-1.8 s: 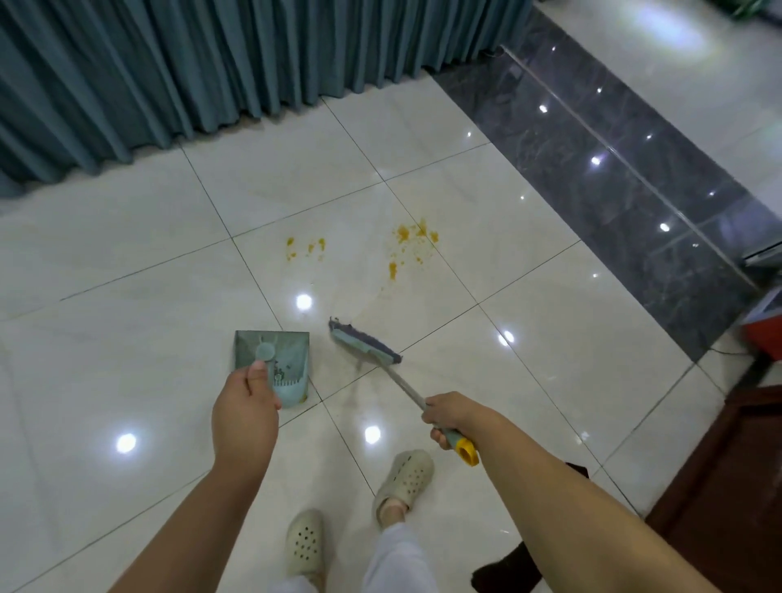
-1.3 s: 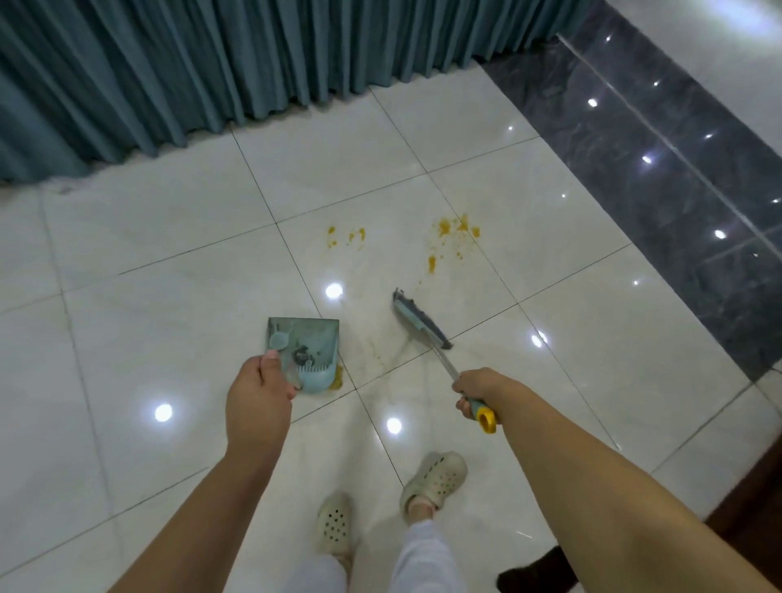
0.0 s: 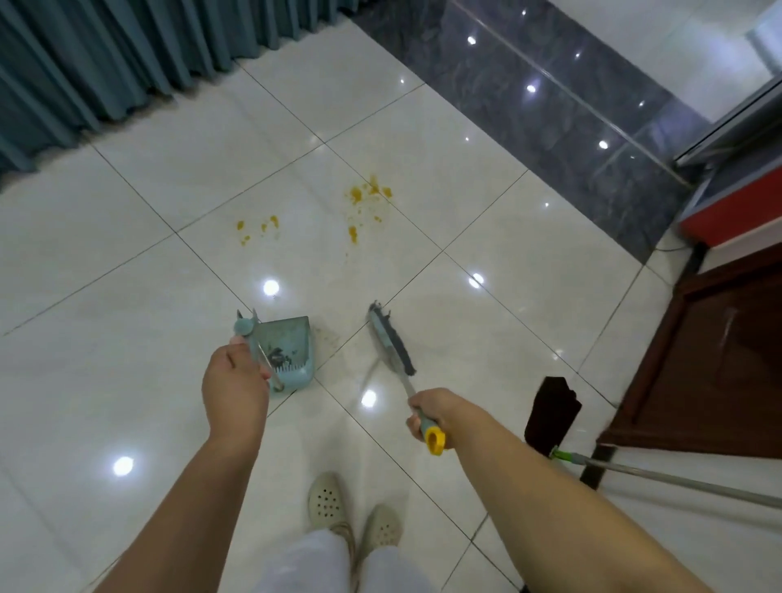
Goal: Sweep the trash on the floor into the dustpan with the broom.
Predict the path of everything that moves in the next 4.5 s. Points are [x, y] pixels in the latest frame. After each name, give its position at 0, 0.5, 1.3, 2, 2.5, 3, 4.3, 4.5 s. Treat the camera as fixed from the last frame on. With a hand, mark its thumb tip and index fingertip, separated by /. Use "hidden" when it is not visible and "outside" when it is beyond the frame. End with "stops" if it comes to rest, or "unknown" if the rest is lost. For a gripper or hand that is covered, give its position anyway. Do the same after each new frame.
teal broom with yellow handle tip: [402, 373] [414, 399] [523, 474] [342, 454] [228, 419] [295, 373] [304, 402] [269, 420]
teal long-handled dustpan: [280, 352] [329, 388] [397, 466] [175, 445] [35, 424] [60, 413] [91, 453] [52, 467]
left hand: [233, 335]/[260, 354] [295, 369]/[318, 398] [353, 448]/[363, 475] [126, 424]/[146, 458] [9, 403]/[27, 440] [6, 413]/[36, 432] [21, 450]/[50, 476] outside/[19, 484]
right hand: [411, 409]/[410, 414] [427, 462]/[419, 455] [525, 522]/[523, 522] [327, 504]/[326, 505] [227, 454]/[223, 449] [294, 401]/[296, 399] [327, 434]/[329, 447] [286, 460]/[284, 473]

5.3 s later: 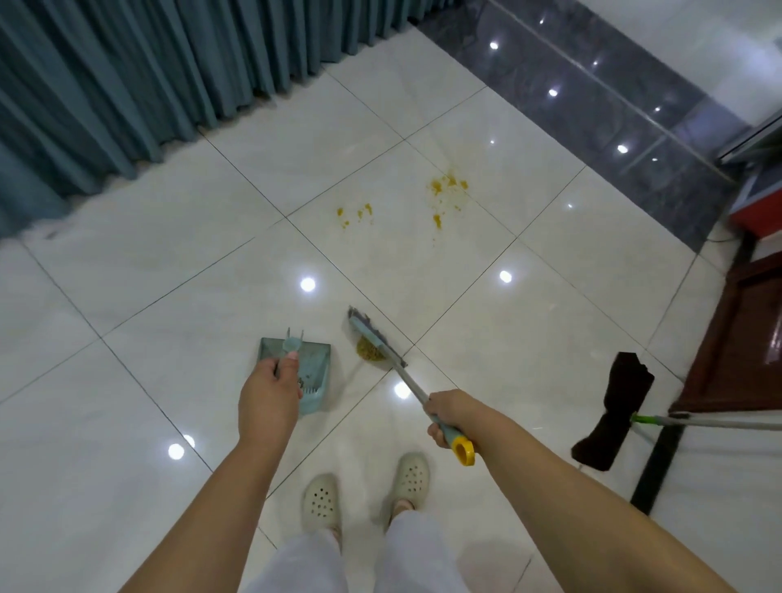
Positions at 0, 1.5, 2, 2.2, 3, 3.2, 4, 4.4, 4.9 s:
teal broom with yellow handle tip: [400, 369] [445, 356] [471, 355] [463, 356] [396, 419] [389, 412] [393, 414] [410, 418] [360, 462]
teal long-handled dustpan: [301, 372] [382, 368] [395, 383] [385, 384] [332, 408] [320, 413] [274, 429] [275, 438] [270, 439]
pile of yellow crumbs: [369, 350] [421, 347] [421, 346] [421, 346] [346, 389] [329, 398] [281, 421] [279, 428] [281, 434]
left hand: [287, 349]/[295, 378] [372, 343]/[359, 373] [367, 359]/[355, 387] [359, 357]/[346, 383] [310, 375]/[292, 399] [297, 396]/[282, 417] [253, 409]/[228, 435] [249, 405]/[224, 429] [242, 397]/[214, 429]
right hand: [429, 412]/[429, 419] [503, 401]/[493, 401] [505, 393]/[500, 393] [491, 397]/[486, 395] [445, 454]/[437, 442] [443, 458]/[435, 440] [454, 473]/[447, 465] [450, 473]/[452, 473] [418, 509]/[411, 497]

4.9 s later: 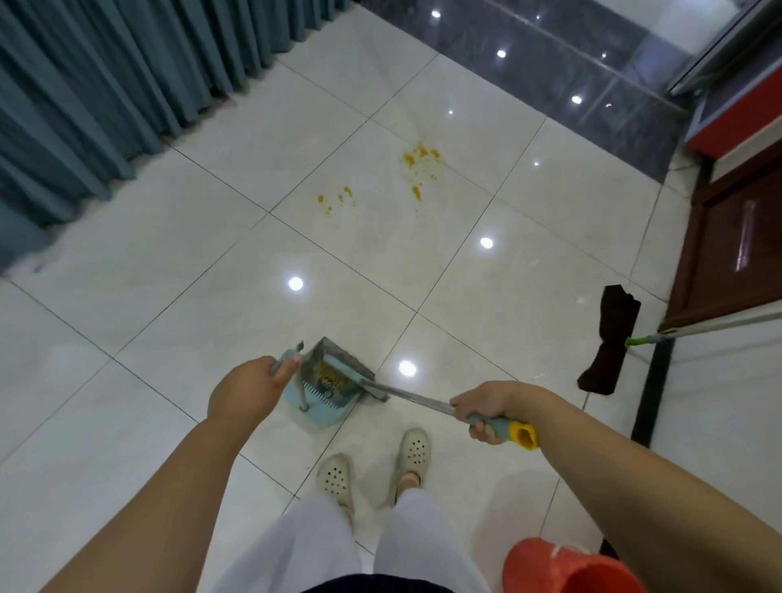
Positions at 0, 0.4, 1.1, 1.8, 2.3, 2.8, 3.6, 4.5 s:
teal broom with yellow handle tip: [403, 394] [407, 364] [392, 394] [393, 441] [412, 424] [377, 490] [307, 498] [317, 518]
teal long-handled dustpan: [324, 384] [317, 391] [304, 405] [312, 443] [314, 487] [296, 506] [198, 561] outside
pile of yellow crumbs: [334, 375] [324, 380] [308, 397] [321, 437] [322, 477] [301, 499] [194, 562] outside
left hand: [293, 350]/[272, 385] [279, 360]/[254, 398] [270, 381]/[245, 422] [269, 417]/[247, 462] [254, 465]/[229, 518] [236, 481]/[216, 527] [164, 546]/[133, 587] outside
right hand: [463, 418]/[453, 414] [452, 392]/[453, 395] [455, 418]/[448, 408] [443, 469]/[439, 467] [459, 455]/[459, 455] [422, 508]/[428, 511] [342, 540]/[351, 546] [339, 567]/[347, 566]

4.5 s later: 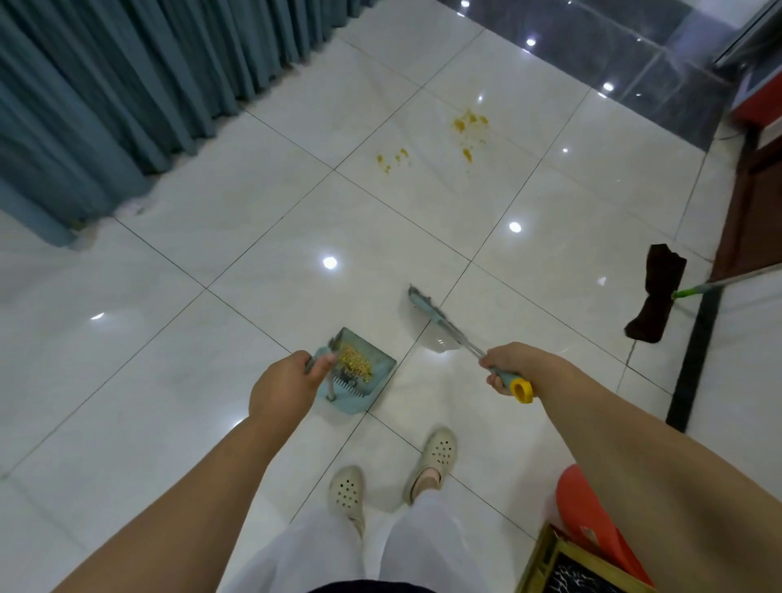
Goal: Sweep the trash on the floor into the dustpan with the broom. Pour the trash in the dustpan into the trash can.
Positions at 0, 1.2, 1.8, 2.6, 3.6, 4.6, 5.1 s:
teal broom with yellow handle tip: [458, 336] [423, 375] [414, 388] [379, 437] [546, 400] outside outside
teal long-handled dustpan: [352, 370] [326, 401] [316, 414] [300, 447] [457, 405] [739, 378] [766, 309]
pile of yellow crumbs: [354, 362] [330, 392] [319, 404] [308, 438] [457, 397] [751, 378] [776, 312]
left hand: [331, 351]/[308, 383] [288, 377]/[266, 413] [276, 390]/[253, 426] [267, 425]/[241, 461] [456, 361]/[428, 388] [750, 341]/[736, 340] outside/[750, 284]
right hand: [480, 368]/[484, 371] [457, 408]/[458, 406] [468, 411]/[464, 405] [423, 457]/[431, 461] [601, 435]/[595, 439] outside outside

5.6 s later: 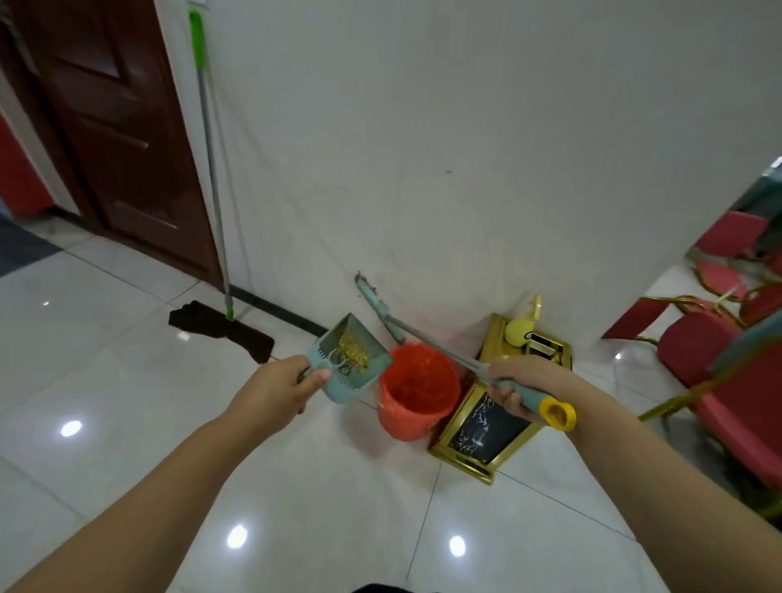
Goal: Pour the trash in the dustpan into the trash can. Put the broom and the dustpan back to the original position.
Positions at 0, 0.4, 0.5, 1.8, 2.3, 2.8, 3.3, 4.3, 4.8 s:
teal broom with yellow handle tip: [430, 344] [477, 343] [487, 348] [516, 383] [522, 376] [532, 382] [504, 379] [308, 409] [295, 444]
teal long-handled dustpan: [347, 359] [416, 370] [425, 375] [475, 383] [470, 381] [497, 422] [456, 439] [250, 443] [228, 445]
pile of yellow crumbs: [353, 350] [428, 364] [438, 372] [473, 422] hidden hidden hidden hidden hidden
left hand: [327, 365]/[312, 389] [403, 413]/[383, 407] [419, 422]/[403, 416] [449, 496]/[435, 475] [457, 502]/[442, 477] [490, 514]/[470, 491] [447, 421]/[423, 443] [242, 418]/[245, 445] [263, 421]/[267, 444]
right hand: [481, 374]/[480, 382] [556, 390]/[548, 390] [572, 397]/[565, 398] [636, 454]/[633, 460] [662, 465]/[662, 471] [680, 474]/[676, 480] [636, 462]/[632, 468] [309, 391]/[307, 396] [282, 392]/[282, 399]

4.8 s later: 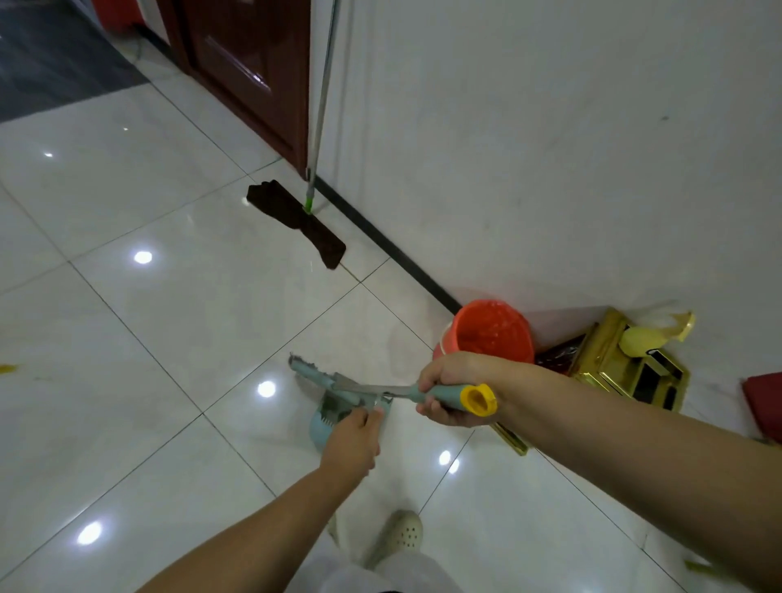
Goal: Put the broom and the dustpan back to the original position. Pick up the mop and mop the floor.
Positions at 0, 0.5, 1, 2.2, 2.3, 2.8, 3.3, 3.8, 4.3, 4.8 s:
teal broom with yellow handle tip: [373, 390] [392, 432] [427, 469] [534, 421] [536, 417] [509, 432] [509, 432] hidden hidden hidden
teal long-handled dustpan: [338, 418] [374, 415] [417, 415] [513, 427] [519, 427] [419, 419] [419, 419] [419, 419] hidden hidden
left hand: [379, 404]/[379, 431] [403, 419]/[410, 454] [462, 461]/[457, 475] [568, 446]/[563, 428] [577, 444]/[574, 427] [507, 385]/[521, 382] [339, 279]/[353, 276] [241, 190]/[249, 187] [267, 97]/[275, 96] [269, 40]/[277, 35]
right hand: [420, 395]/[419, 404] [431, 425]/[437, 436] [498, 478]/[495, 483] [646, 399]/[622, 415] [650, 393]/[631, 410] [634, 332]/[620, 341] [462, 232]/[453, 242] [360, 143]/[346, 145] [369, 56]/[358, 63] outside

